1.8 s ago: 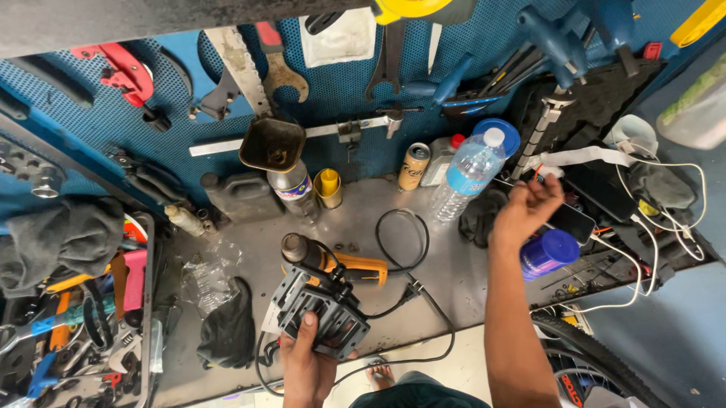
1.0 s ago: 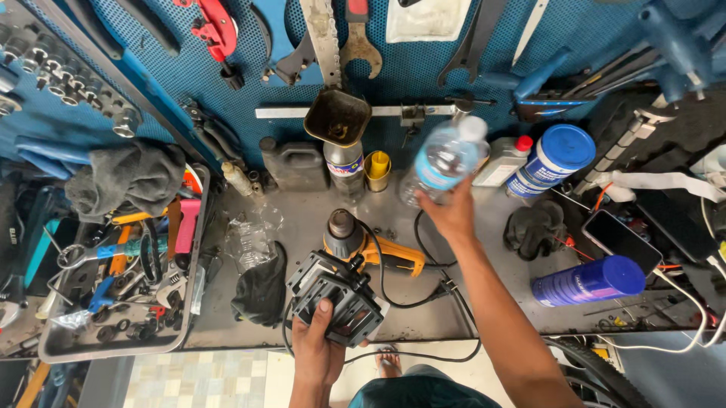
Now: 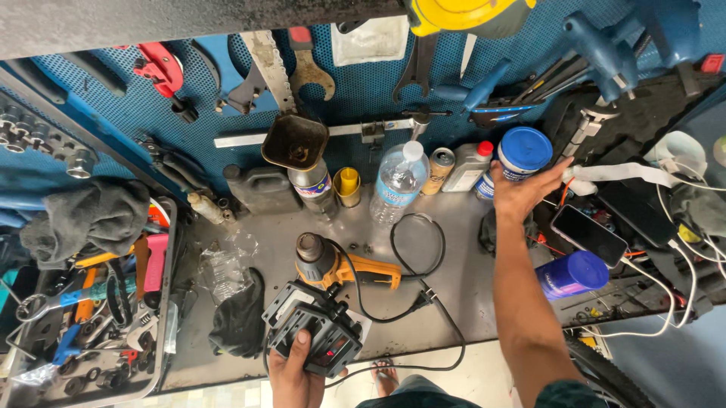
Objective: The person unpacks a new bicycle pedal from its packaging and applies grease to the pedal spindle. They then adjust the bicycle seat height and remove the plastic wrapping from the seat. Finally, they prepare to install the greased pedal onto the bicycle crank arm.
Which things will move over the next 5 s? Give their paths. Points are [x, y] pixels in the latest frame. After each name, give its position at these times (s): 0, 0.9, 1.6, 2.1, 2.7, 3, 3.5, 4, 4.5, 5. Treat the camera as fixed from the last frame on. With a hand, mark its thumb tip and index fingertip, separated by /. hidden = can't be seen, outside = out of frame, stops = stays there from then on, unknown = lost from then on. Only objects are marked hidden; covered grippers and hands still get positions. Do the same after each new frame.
black bicycle pedal: [318, 338] [372, 335] [378, 352] [374, 353] [364, 348] [363, 348] [337, 356] [334, 358] [335, 362] [337, 365]
black bicycle pedal: [292, 306] [355, 298] [366, 314] [359, 318] [348, 313] [346, 314] [320, 320] [318, 324] [320, 328] [325, 330]
blue and white grease tub: [516, 165] [461, 286] [436, 308] [443, 304] [442, 298] [448, 300] [438, 329] stops
round blue tub lid: [525, 150] [464, 283] [447, 333] [467, 266] [435, 300] stops
left hand: [303, 333]/[302, 309] [360, 323]/[360, 308] [371, 338]/[370, 322] [366, 340]/[365, 326] [356, 336]/[356, 322] [356, 339]/[351, 317] [342, 352]/[319, 321] [341, 356]/[318, 325] [345, 364]/[322, 331] [348, 367]/[323, 332]
right hand: [493, 165]/[572, 160] [443, 288]/[498, 255] [427, 309]/[436, 293] [489, 235]/[488, 239] [427, 332]/[448, 304] [437, 329]/[456, 299] [413, 362]/[388, 342] [413, 354]/[386, 340] [421, 344]/[390, 327] [420, 341]/[388, 326]

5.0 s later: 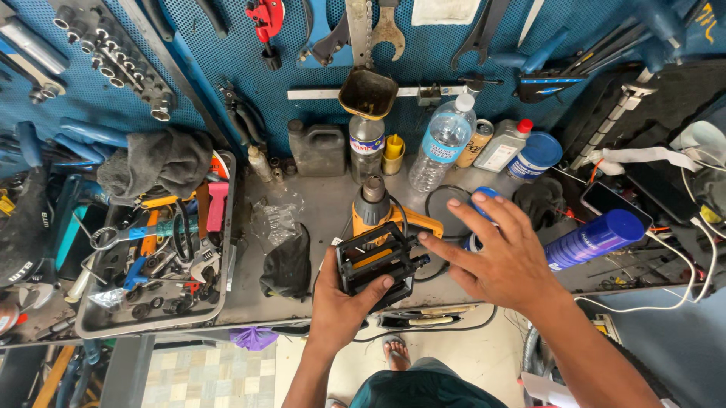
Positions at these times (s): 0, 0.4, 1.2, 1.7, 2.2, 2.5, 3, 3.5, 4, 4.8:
black bicycle pedal: [380, 278] [383, 278] [382, 281] [379, 292] [373, 295] [365, 294] [284, 301] [205, 335] [184, 391] [213, 353]
black bicycle pedal: [369, 248] [371, 253] [364, 245] [366, 248] [361, 252] [350, 250] [268, 262] [176, 315] [146, 376] [187, 326]
left hand: [390, 278]/[366, 252] [393, 285]/[370, 254] [381, 277]/[370, 249] [368, 279]/[375, 255] [361, 282]/[371, 261] [348, 282]/[356, 259] [267, 294]/[282, 272] [179, 344]/[201, 310] [156, 401]/[169, 365] [190, 359]/[207, 332]
right hand: [454, 260]/[428, 241] [457, 259]/[436, 232] [464, 261]/[432, 243] [453, 258]/[424, 258] [454, 245]/[417, 252] [497, 219]/[480, 201] [563, 213]/[584, 177] [369, 274]/[359, 243] [296, 271]/[292, 253] [287, 267]/[293, 258]

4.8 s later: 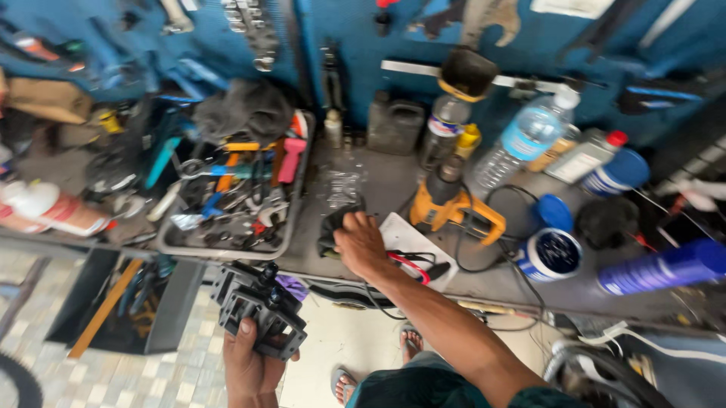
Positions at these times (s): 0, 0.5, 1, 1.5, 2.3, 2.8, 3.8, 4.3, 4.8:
black bicycle pedal: [263, 321] [311, 314] [406, 292] [425, 288] [463, 296] [471, 301] outside outside outside
black bicycle pedal: [244, 289] [294, 277] [391, 254] [410, 250] [455, 255] [455, 259] outside outside outside
round blue tub lid: [554, 212] [554, 212] [578, 206] [563, 261] [609, 272] [609, 272] hidden hidden hidden
left hand: [244, 322]/[259, 298] [298, 311]/[307, 289] [397, 280]/[400, 267] [422, 276]/[422, 261] [461, 286]/[453, 263] [469, 292]/[456, 262] outside outside outside
right hand: [333, 250]/[340, 243] [474, 223]/[486, 224] [559, 216]/[574, 214] [579, 257]/[575, 251] [597, 232]/[603, 233] outside [282, 343]/[274, 342] outside outside

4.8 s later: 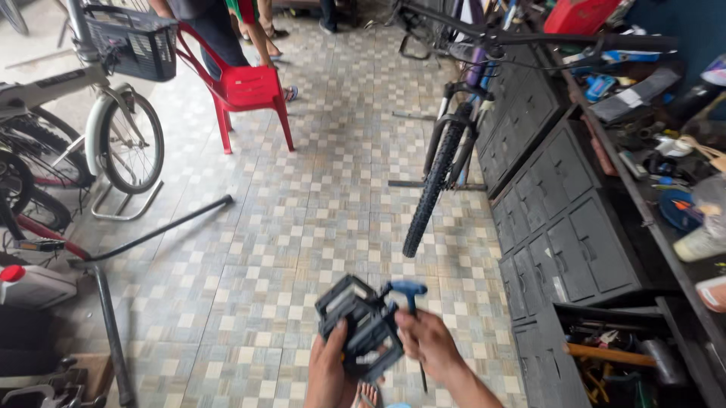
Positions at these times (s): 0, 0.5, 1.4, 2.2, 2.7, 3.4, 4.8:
black bicycle pedal: [365, 338] [307, 178] [331, 34] [380, 22] [412, 26] outside outside
black bicycle pedal: [344, 303] [296, 164] [328, 22] [385, 18] [393, 11] outside outside
blue T-handle hex key: [410, 299] [333, 156] [353, 31] [398, 25] [422, 31] outside outside
left hand: [339, 319]/[354, 308] [288, 172]/[300, 171] [321, 24]/[330, 33] [380, 14]/[389, 15] [390, 8]/[396, 5] outside outside
right hand: [400, 313]/[395, 317] [333, 162]/[326, 171] [342, 36]/[340, 36] [393, 23]/[391, 24] [418, 30]/[415, 30] outside outside

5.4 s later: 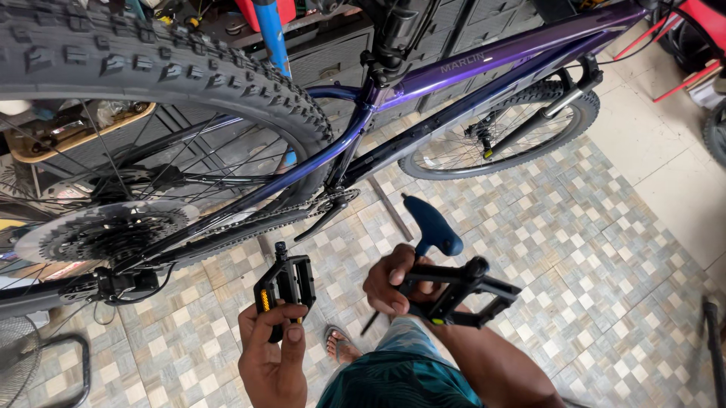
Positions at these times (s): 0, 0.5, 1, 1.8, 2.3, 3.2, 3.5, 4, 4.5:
black bicycle pedal: [459, 295] [445, 310] [483, 289] [473, 304] [476, 302] [450, 297] [448, 294] [447, 291] [436, 288]
black bicycle pedal: [284, 290] [276, 291] [343, 310] [339, 314] [345, 320] [353, 305] [353, 302] [353, 299] [350, 290]
blue T-handle hex key: [429, 233] [475, 249] [539, 253] [529, 271] [534, 271] [515, 270] [515, 268] [516, 268] [507, 262]
left hand: [298, 321]/[300, 310] [290, 322]/[293, 313] [326, 319]/[307, 310] [328, 323]/[297, 316] [336, 329]/[308, 317] [345, 317]/[318, 308] [347, 315]/[320, 308] [349, 311]/[324, 309] [343, 296]/[323, 296]
right hand: [425, 283]/[395, 281] [432, 278]/[399, 269] [464, 248]/[437, 239] [460, 264]/[432, 249] [463, 263]/[433, 247] [443, 259]/[419, 239] [444, 256]/[421, 236] [444, 255]/[422, 235] [439, 251]/[417, 228]

